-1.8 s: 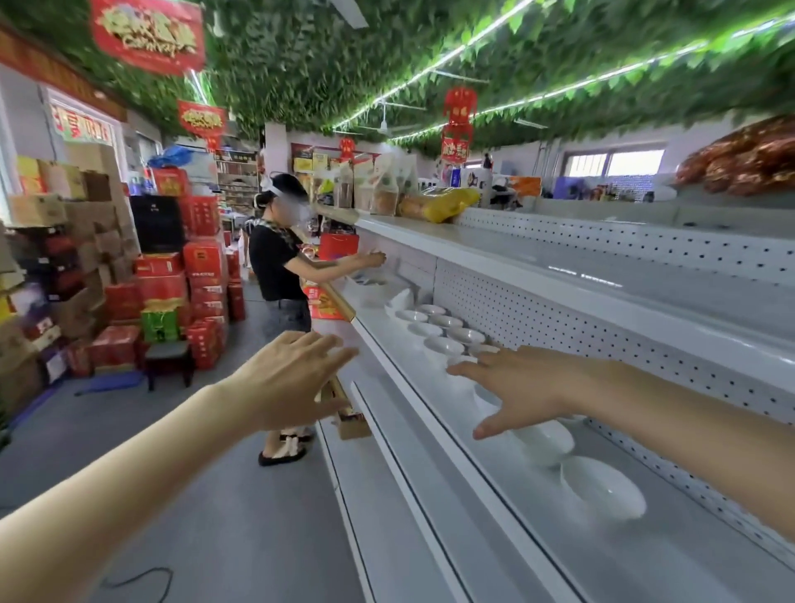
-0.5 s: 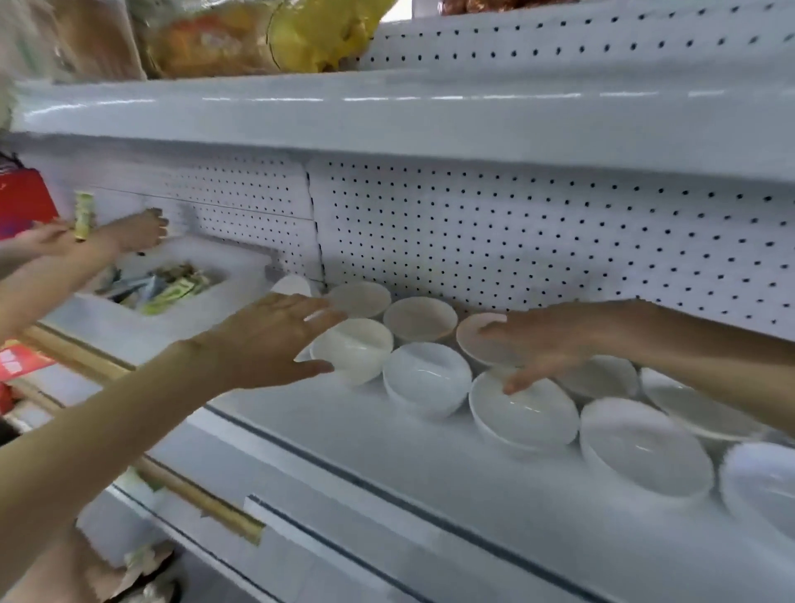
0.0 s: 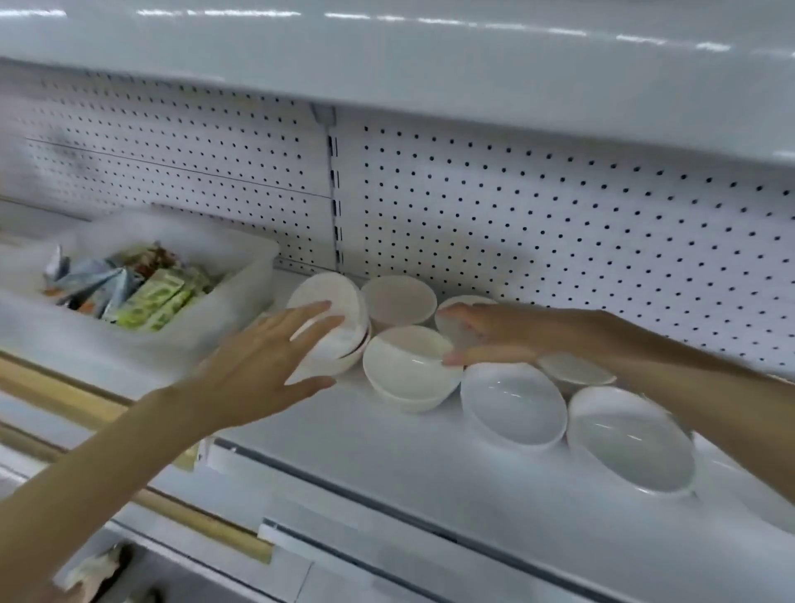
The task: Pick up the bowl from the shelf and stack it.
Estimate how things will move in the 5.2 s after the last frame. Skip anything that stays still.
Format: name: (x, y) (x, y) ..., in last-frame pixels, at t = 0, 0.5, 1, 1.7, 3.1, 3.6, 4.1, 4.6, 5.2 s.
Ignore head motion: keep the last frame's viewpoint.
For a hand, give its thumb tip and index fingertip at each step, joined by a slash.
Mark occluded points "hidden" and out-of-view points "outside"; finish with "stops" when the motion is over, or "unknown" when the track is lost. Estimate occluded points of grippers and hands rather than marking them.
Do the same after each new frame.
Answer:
white ceramic bowl: (328, 311) (328, 311) (326, 315) (461, 448) (570, 522) (572, 525) (574, 527) stops
bluish-white ceramic bowl: (513, 405) (513, 405) (513, 405) (513, 405) (513, 405) (513, 405) (510, 402) (511, 403) (524, 380)
left hand: (334, 378)/(334, 326) (286, 396)/(270, 325) (276, 373)/(267, 316) (414, 445)/(420, 378) (511, 480)/(508, 467) (498, 417)/(490, 404) (501, 417)/(493, 400) (500, 430)/(497, 403) (504, 403)/(501, 402)
right hand: (439, 358)/(441, 312) (331, 299)/(344, 289) (357, 299)/(351, 304) (525, 453)/(503, 454) (629, 537)/(605, 557) (626, 545)/(585, 541) (617, 578)/(591, 537) (613, 588)/(596, 552) (605, 576)/(594, 556)

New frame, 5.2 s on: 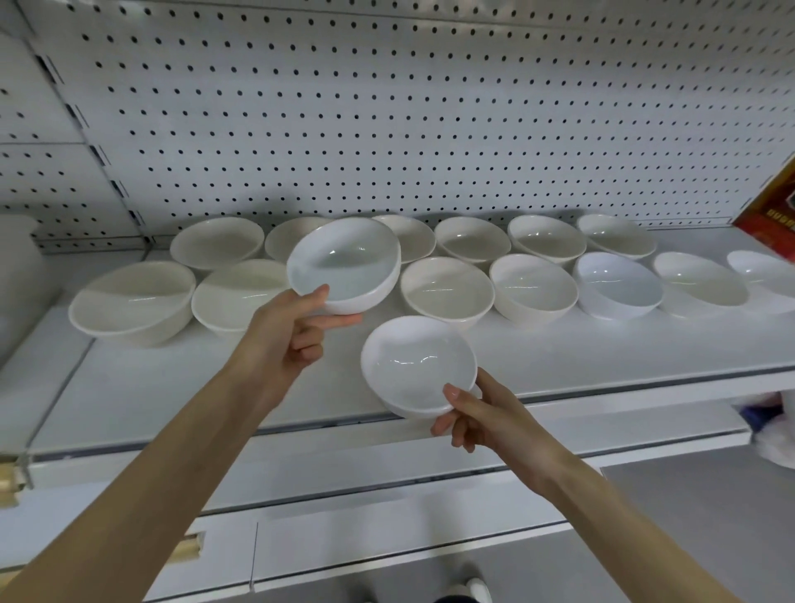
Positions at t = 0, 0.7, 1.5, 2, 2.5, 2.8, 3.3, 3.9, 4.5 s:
white ceramic bowl: (419, 366) (349, 337) (344, 372) (344, 372) (344, 372) (339, 371) (379, 398) (633, 403) (680, 386)
bluish-white ceramic bowl: (344, 265) (233, 298) (336, 310) (336, 317) (342, 322) (341, 321) (384, 341) (618, 350) (646, 338)
left hand: (331, 289)/(330, 291) (217, 324)/(225, 307) (304, 314)/(319, 310) (303, 342)/(304, 310) (310, 338)/(308, 306) (320, 332)/(297, 302) (364, 335)/(345, 305) (601, 349)/(550, 319) (599, 338)/(563, 314)
right hand: (440, 386)/(436, 379) (363, 349)/(365, 349) (349, 358)/(375, 272) (348, 369)/(368, 281) (356, 370)/(382, 291) (347, 373)/(381, 289) (384, 399)/(433, 315) (614, 403)/(638, 323) (660, 385)/(633, 309)

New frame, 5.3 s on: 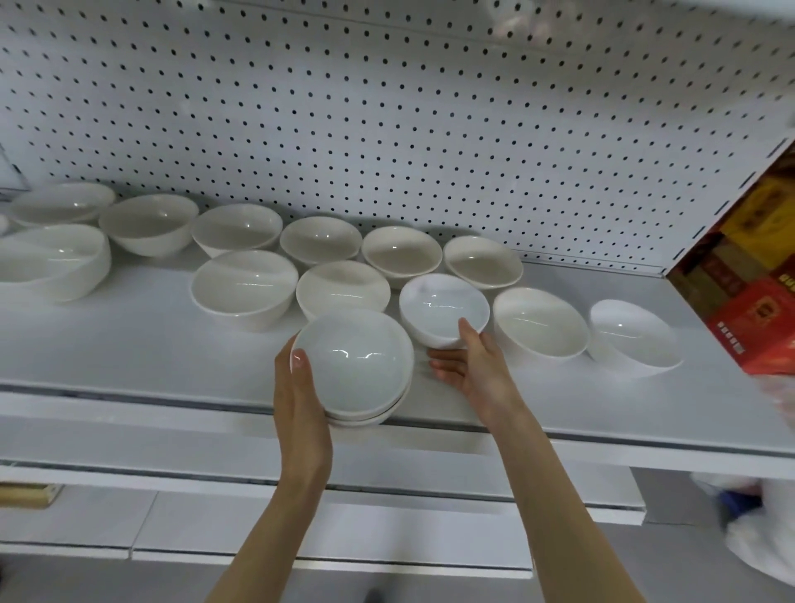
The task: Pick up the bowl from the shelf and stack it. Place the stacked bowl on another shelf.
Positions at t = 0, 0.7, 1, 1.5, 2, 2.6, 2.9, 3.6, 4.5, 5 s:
white ceramic bowl: (359, 420) (353, 421) (352, 421) (352, 424) (352, 423) (361, 421) (359, 420) (353, 413) (659, 557) hidden
bluish-white ceramic bowl: (354, 363) (351, 363) (346, 385) (357, 409) (358, 410) (362, 410) (358, 409) (353, 407) (653, 538) hidden
bluish-white ceramic bowl: (443, 310) (439, 278) (378, 313) (365, 346) (358, 348) (356, 349) (353, 349) (351, 349) (720, 471) hidden
left hand: (294, 351)/(305, 327) (283, 346)/(307, 323) (270, 349)/(304, 325) (271, 335)/(303, 316) (269, 347)/(301, 319) (274, 336)/(297, 309) (275, 334)/(294, 305) (286, 332)/(300, 306) (647, 365)/(685, 363) unknown
right hand: (458, 317)/(452, 325) (468, 304)/(448, 294) (423, 313)/(400, 291) (405, 327)/(383, 309) (397, 334)/(373, 308) (397, 332)/(373, 305) (390, 325)/(383, 298) (404, 317)/(388, 307) outside unknown

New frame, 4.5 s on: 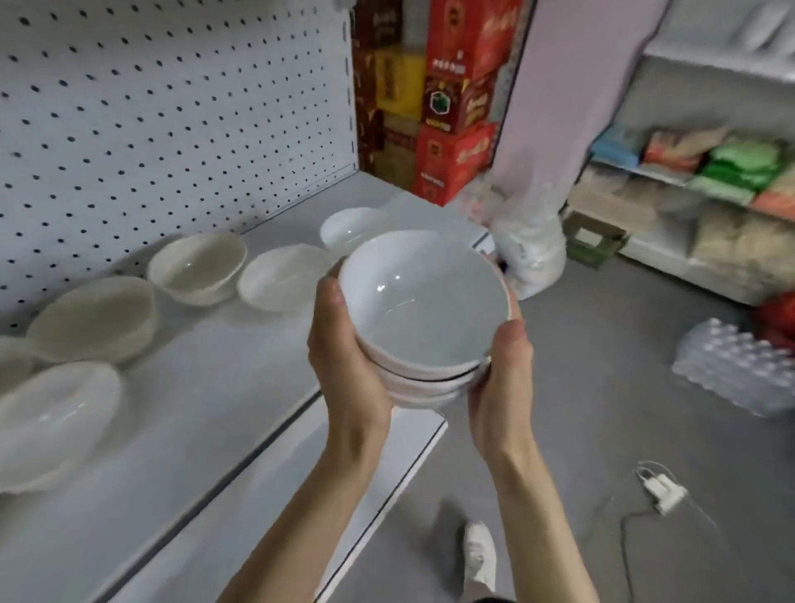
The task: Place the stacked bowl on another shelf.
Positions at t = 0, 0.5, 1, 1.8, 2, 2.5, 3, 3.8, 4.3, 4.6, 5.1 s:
white ceramic bowl: (422, 398) outside outside outside outside outside outside outside stops
bluish-white ceramic bowl: (422, 382) outside outside outside outside outside outside outside stops
bluish-white ceramic bowl: (425, 305) outside outside outside outside outside outside outside stops
left hand: (335, 275)/(368, 246) outside outside outside outside outside outside outside stops
right hand: (491, 303)/(468, 254) outside outside outside outside outside outside outside outside outside outside

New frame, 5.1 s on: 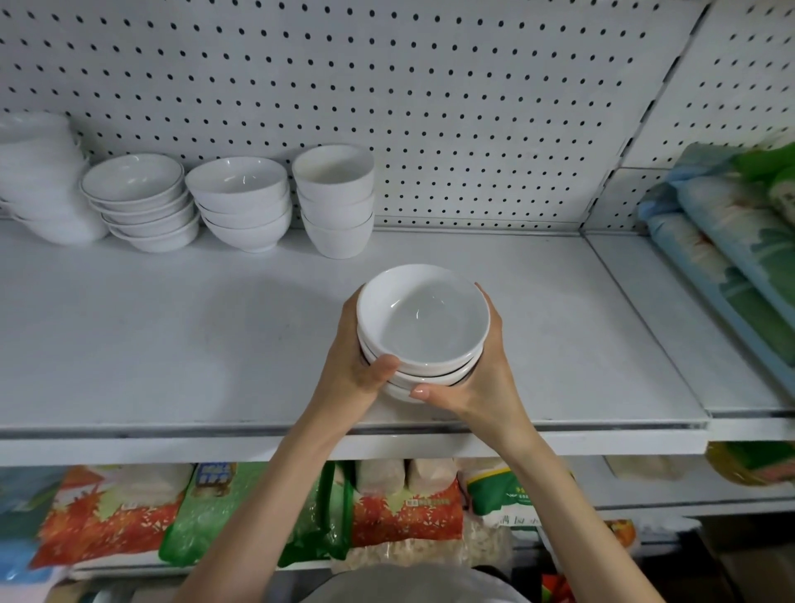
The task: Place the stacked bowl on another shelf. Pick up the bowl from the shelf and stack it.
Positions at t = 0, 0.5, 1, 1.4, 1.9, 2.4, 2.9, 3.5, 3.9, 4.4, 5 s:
white ceramic bowl: (410, 392) (412, 388) (417, 288) (415, 245) (403, 245) hidden hidden hidden hidden hidden hidden
bluish-white ceramic bowl: (420, 378) (420, 374) (428, 272) (424, 226) (397, 221) hidden hidden hidden hidden hidden hidden
bluish-white ceramic bowl: (422, 318) (421, 315) (433, 233) (427, 194) (416, 187) hidden hidden hidden hidden hidden hidden
left hand: (406, 333)/(385, 292) (408, 333)/(383, 290) (317, 329)/(291, 292) (322, 343)/(297, 307) (244, 336)/(231, 312) unknown
right hand: (404, 383)/(465, 286) (407, 393)/(472, 286) (411, 288)/(465, 222) (402, 236)/(459, 187) (373, 265)/(402, 190) unknown

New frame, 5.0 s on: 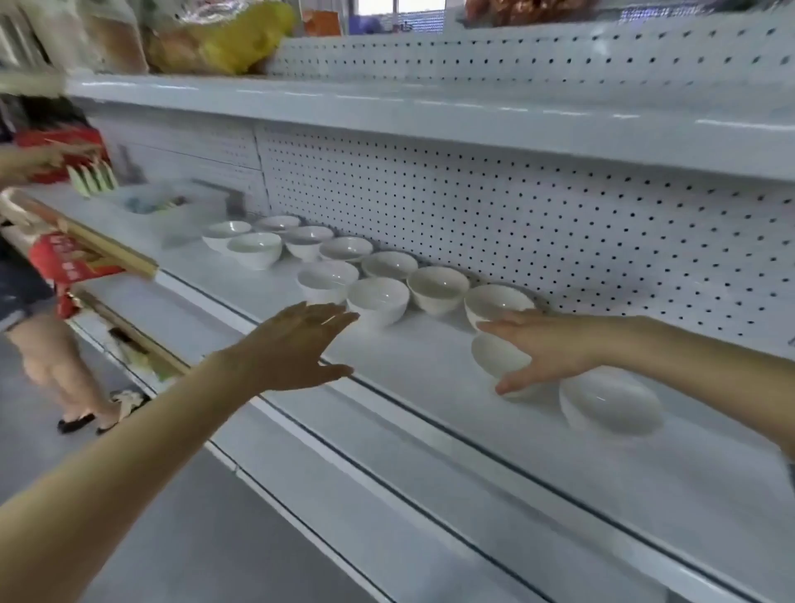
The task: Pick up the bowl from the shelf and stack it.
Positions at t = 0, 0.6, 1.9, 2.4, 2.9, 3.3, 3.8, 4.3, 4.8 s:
cream ceramic bowl: (501, 361) (504, 356) (423, 330) (400, 322) (400, 322) (400, 322) (400, 322) (400, 322) (406, 335)
cream ceramic bowl: (378, 301) (378, 301) (378, 301) (378, 301) (381, 301) (359, 273) (430, 305) (437, 326) (434, 328)
left hand: (356, 365)/(360, 301) (376, 338)/(388, 304) (341, 329)/(357, 302) (311, 296)/(325, 282) (310, 303)/(327, 290) (319, 266)/(343, 247) (403, 307)/(415, 281) (416, 326)/(419, 302) (414, 334)/(417, 304)
right hand: (491, 389)/(476, 316) (481, 378)/(520, 318) (408, 353)/(454, 305) (358, 310)/(366, 328) (369, 306)/(381, 315) (358, 294)/(362, 290) (414, 319)/(459, 305) (426, 345)/(463, 314) (418, 341)/(458, 314)

